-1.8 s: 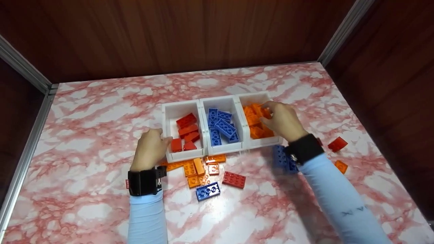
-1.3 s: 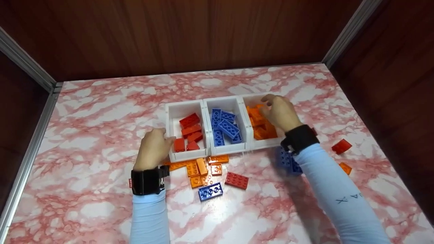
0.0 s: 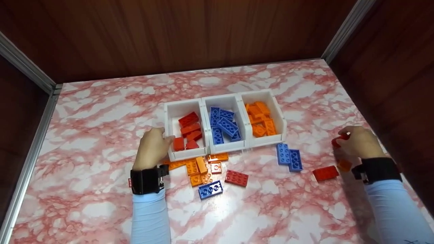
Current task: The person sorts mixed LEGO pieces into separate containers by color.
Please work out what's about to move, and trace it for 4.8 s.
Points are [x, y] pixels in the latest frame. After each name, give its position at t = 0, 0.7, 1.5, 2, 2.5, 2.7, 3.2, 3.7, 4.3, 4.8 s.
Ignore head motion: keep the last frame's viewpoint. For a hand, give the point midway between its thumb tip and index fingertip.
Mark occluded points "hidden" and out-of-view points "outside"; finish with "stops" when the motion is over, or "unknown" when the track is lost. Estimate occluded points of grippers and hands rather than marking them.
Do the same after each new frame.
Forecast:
short red brick: [340, 141] [280, 111] [183, 132] [178, 142] stops
red 2x4 brick: [237, 178] [237, 178] [237, 178] [237, 178] [237, 178] [237, 178] [233, 178] [224, 144] [179, 115] [176, 124]
right hand: [340, 135] [277, 110] [184, 127] [207, 127] [250, 146] [249, 162] [238, 178] [226, 146] [184, 112] [195, 116]

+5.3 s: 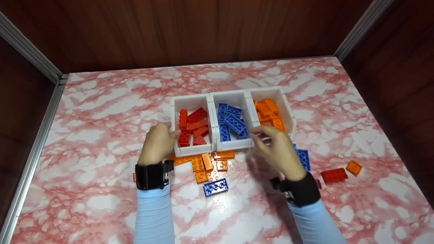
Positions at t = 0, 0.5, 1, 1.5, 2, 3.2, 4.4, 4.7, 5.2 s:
blue 2x4 brick: [304, 159] [304, 159] [308, 160] [308, 169] [303, 150] [218, 111] stops
blue 2x4 brick: [294, 146] [294, 146] [294, 146] [294, 146] [294, 146] hidden [291, 154] [292, 157] [265, 128]
right hand: [255, 133] [298, 147] [308, 153] [306, 162] [298, 144] [269, 116] [295, 153] [297, 157] [267, 129]

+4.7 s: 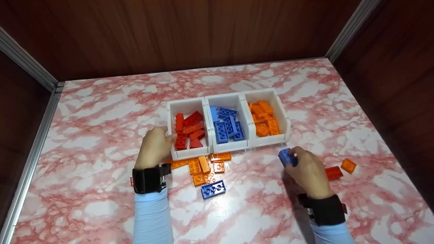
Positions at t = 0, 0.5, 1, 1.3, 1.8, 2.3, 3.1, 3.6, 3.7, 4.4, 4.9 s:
blue 2x4 brick: [288, 157] [259, 129] [234, 118] stops
small square orange piece: [348, 165] [348, 165] [348, 165] [348, 165] [348, 165] [348, 165] [350, 161] [337, 144] [326, 136] hidden hidden
right hand: [292, 157] [262, 130] [240, 114] [239, 112] [276, 116] [310, 138] [349, 157] [333, 139] [321, 131] [278, 117] [316, 136]

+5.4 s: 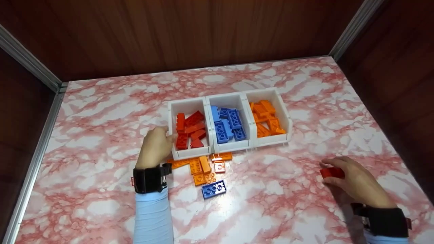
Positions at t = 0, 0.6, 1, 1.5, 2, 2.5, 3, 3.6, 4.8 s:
red 2x4 brick: [332, 173] [313, 153] [248, 128] [195, 117] stops
long orange plate: [180, 163] [180, 163] [180, 163] [180, 163] [180, 163] [180, 163] [180, 163] [178, 163] [261, 117]
left hand: [178, 130] [177, 129] [178, 130] [178, 130] [178, 129] [177, 128] [178, 129] [176, 164] [256, 118]
right hand: [324, 169] [309, 150] [246, 127] [192, 116] [212, 102] [286, 105] [286, 107] [288, 107] [291, 112]

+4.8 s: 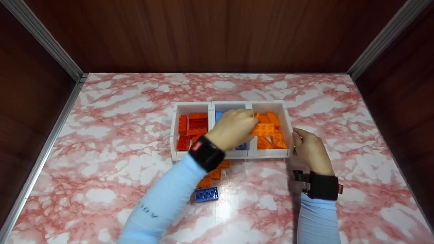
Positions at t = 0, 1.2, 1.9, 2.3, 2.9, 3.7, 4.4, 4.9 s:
narrow orange brick: hidden [204, 170] [197, 184] [230, 163] [273, 135] [270, 142] stops
blue 2x4 brick: [207, 195] [206, 194] [210, 203] stops
left hand: [256, 130] [211, 168] [203, 181] [239, 161] [279, 134] [272, 135] [204, 166] [187, 170]

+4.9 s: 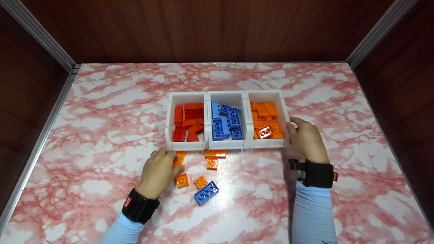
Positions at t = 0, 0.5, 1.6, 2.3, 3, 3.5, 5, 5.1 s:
orange rectangular plate: [179, 159] [173, 165] [267, 117] [269, 121] stops
small square orange piece: [182, 181] [182, 181] [182, 181] [182, 181] [182, 181] [182, 181] [230, 137] [241, 132]
left hand: [183, 161] [174, 170] [264, 122] [267, 115] [212, 147] [194, 167] [240, 137] [249, 132]

